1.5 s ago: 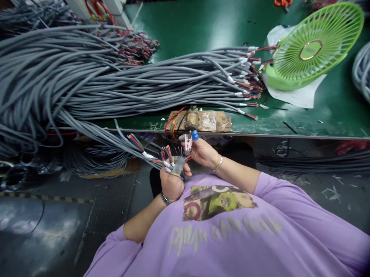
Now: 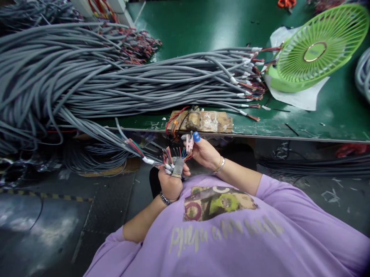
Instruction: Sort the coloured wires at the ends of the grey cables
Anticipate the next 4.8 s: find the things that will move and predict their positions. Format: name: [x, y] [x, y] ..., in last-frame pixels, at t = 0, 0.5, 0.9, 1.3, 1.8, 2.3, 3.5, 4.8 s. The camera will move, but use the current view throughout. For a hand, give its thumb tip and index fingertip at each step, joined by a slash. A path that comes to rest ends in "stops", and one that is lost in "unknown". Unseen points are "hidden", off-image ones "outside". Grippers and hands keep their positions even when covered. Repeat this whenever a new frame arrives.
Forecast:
left hand: [182, 160]/[180, 163] [182, 162]/[181, 165] [181, 166]/[182, 169] [184, 167]/[187, 173] [197, 170]/[195, 178] [185, 162]/[187, 166] [178, 160]/[181, 163] [182, 164]/[184, 166]
right hand: [193, 130]/[187, 142] [198, 129]/[187, 142] [197, 139]/[191, 156] [189, 161]/[194, 161] [186, 165]/[192, 164] [190, 162]/[192, 161] [192, 157]/[193, 157] [187, 159]/[192, 160]

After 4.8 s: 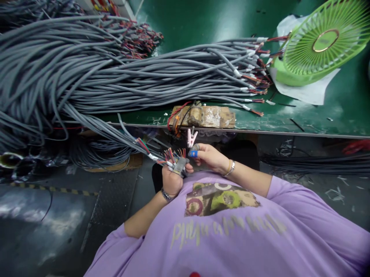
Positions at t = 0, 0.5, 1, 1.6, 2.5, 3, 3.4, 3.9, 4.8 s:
right hand: [188, 154]/[194, 156] [187, 157]/[193, 157] [185, 158]/[191, 156] [185, 155]/[188, 147] [190, 151]/[191, 147] [194, 130]/[188, 142] [197, 127]/[188, 141] [194, 124]/[188, 138] [193, 128]/[189, 136]

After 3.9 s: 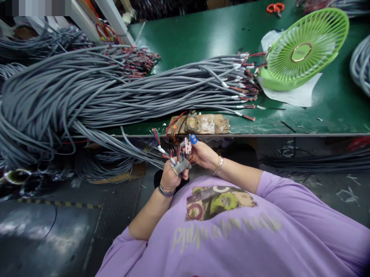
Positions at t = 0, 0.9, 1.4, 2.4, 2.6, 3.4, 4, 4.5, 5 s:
right hand: [190, 132]/[185, 145] [189, 135]/[187, 144] [190, 135]/[187, 143] [188, 140]/[187, 145] [189, 137]/[186, 146] [192, 132]/[185, 142] [190, 136]/[185, 143] stops

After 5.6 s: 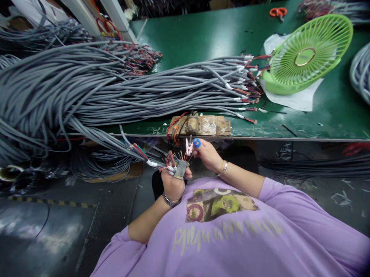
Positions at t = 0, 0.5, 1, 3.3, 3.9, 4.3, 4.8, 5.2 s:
left hand: [184, 163]/[186, 166] [185, 164]/[187, 168] [181, 165]/[181, 166] [185, 165]/[183, 164] [178, 169]/[181, 173] [185, 171]/[186, 177] [188, 170]/[187, 177] [180, 162]/[184, 161]
right hand: [194, 140]/[192, 148] [191, 134]/[189, 144] [193, 134]/[185, 145] [192, 136]/[186, 145] [188, 166]/[184, 163] [181, 169]/[180, 165] [191, 149]/[198, 153] [197, 147]/[202, 151]

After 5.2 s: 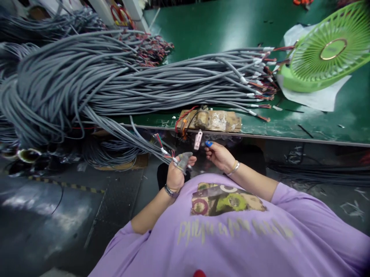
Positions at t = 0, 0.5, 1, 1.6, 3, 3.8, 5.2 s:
left hand: [188, 156]/[190, 155] [196, 164]/[194, 159] [203, 174]/[205, 169] [198, 162]/[199, 153] [189, 159]/[188, 163] [191, 159]/[190, 163] [194, 161]/[192, 166]
right hand: [205, 142]/[210, 146] [188, 166]/[193, 159] [200, 162]/[199, 164] [196, 165]/[197, 163] [192, 158]/[197, 158] [191, 156]/[196, 157] [197, 156]/[195, 149]

